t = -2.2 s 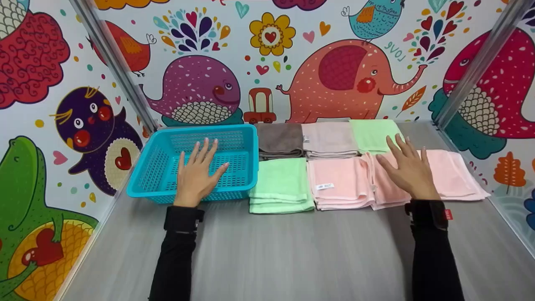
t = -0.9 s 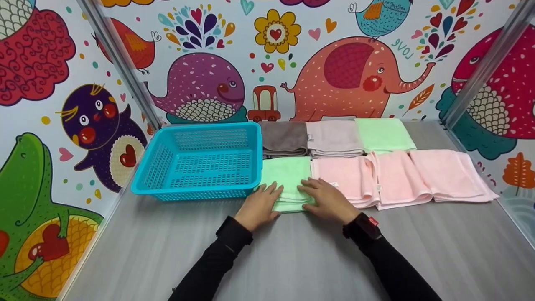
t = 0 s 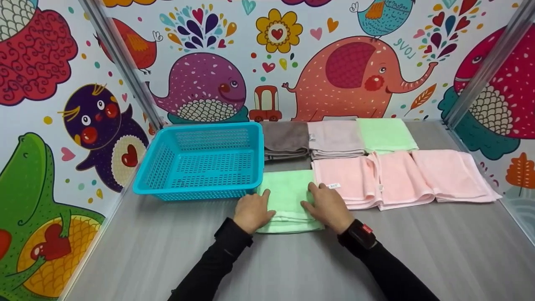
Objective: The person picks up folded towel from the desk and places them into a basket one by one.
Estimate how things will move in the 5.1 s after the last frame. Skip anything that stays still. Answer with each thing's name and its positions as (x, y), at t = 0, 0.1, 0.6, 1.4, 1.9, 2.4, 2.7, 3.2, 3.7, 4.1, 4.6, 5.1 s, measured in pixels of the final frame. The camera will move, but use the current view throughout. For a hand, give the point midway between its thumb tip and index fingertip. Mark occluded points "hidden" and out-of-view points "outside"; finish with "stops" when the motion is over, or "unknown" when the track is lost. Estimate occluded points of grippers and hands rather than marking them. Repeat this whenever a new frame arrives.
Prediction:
light green folded towel: (288, 201) (289, 201) (289, 200) (292, 200) (297, 187) (297, 178) (284, 164) (234, 138) (205, 146) (228, 165) (229, 157) (224, 167)
left hand: (272, 205) (272, 206) (273, 205) (280, 203) (282, 193) (279, 187) (266, 175) (218, 153) (192, 156) (217, 170) (226, 168) (215, 179)
right hand: (304, 202) (304, 202) (301, 207) (304, 201) (310, 188) (310, 179) (297, 164) (244, 136) (218, 144) (235, 160) (223, 149) (238, 170)

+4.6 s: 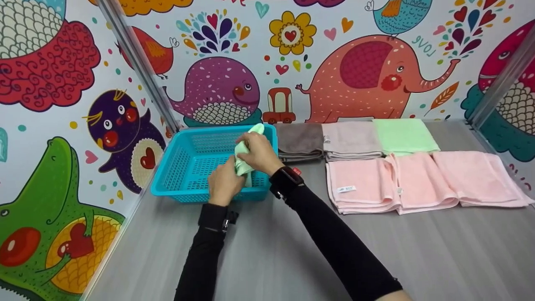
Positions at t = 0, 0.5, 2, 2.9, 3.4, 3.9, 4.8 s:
light green folded towel: (243, 159) (238, 169) (240, 172) (244, 170) stops
dark gray folded towel: (299, 141) (299, 141) (299, 141) (299, 141) (302, 138) (302, 143) (302, 173)
left hand: (240, 170) (229, 181) (233, 194) (253, 191) (252, 193) stops
right hand: (237, 152) (252, 173) (263, 176) (266, 153) (290, 149) (286, 158) (285, 193)

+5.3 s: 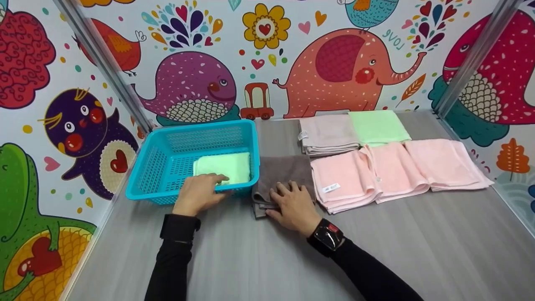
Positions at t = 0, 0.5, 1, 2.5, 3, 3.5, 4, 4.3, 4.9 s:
dark gray folded towel: (283, 183) (283, 190) (282, 193) (294, 187) (292, 170) (241, 149) (220, 153) (221, 159) (220, 163)
left hand: (230, 191) (237, 189) (251, 203) (275, 206) (266, 191) (217, 167) (195, 164) (196, 168) (196, 178)
right hand: (268, 205) (267, 212) (292, 188) (308, 176) (308, 163) (258, 143) (236, 150) (236, 161) (242, 170)

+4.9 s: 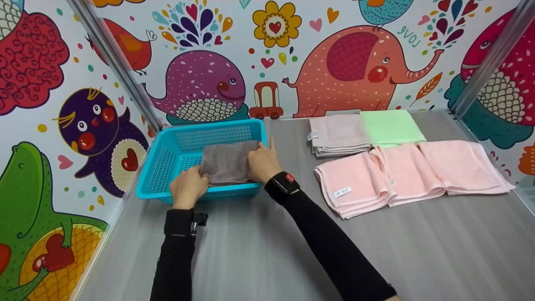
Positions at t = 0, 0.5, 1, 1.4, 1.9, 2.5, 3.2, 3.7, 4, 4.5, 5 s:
pink folded towel with label: (352, 184) (352, 184) (352, 184) (352, 184) (352, 184) (348, 184) (309, 188) (310, 187) (309, 188) (310, 197) (311, 201)
left hand: (205, 178) (201, 178) (202, 185) (207, 169) (227, 173) (236, 180) (237, 180) (236, 180) (236, 180) (236, 180) (247, 171)
right hand: (251, 171) (251, 169) (250, 169) (247, 158) (317, 165) (337, 189) (296, 191) (295, 191) (296, 191) (296, 199) (304, 194)

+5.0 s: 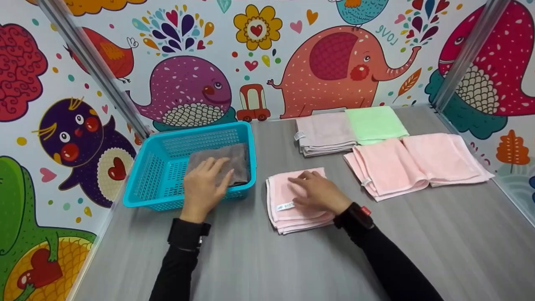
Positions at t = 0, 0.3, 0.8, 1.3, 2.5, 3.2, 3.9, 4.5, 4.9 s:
pink folded towel with label: (299, 200) (302, 200) (303, 200) (302, 200) (266, 163) (212, 156) (218, 164) stops
left hand: (234, 174) (268, 198) (281, 206) (282, 207) (242, 168) (195, 165) (195, 175) (201, 169) (238, 177)
right hand: (293, 194) (318, 182) (319, 188) (319, 185) (289, 149) (231, 153) (237, 164) (237, 162) (260, 144)

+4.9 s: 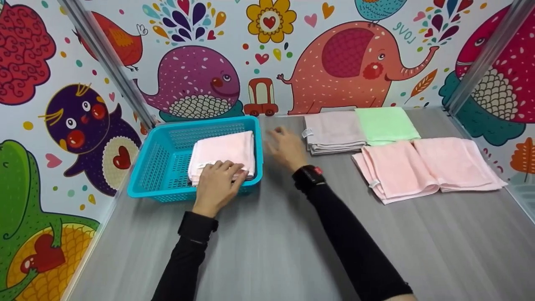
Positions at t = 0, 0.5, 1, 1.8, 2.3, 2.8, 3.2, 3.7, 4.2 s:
light gray folded towel: (334, 132) (332, 132) (307, 135) (300, 152) (303, 175) (303, 180) (306, 181) (305, 182) (304, 185)
left hand: (244, 173) (245, 173) (245, 173) (245, 173) (244, 173) (248, 168) (283, 190) (286, 197) (286, 199)
right hand: (268, 140) (331, 139) (303, 145) (295, 165) (298, 188) (299, 194) (320, 169) (320, 175) (317, 179)

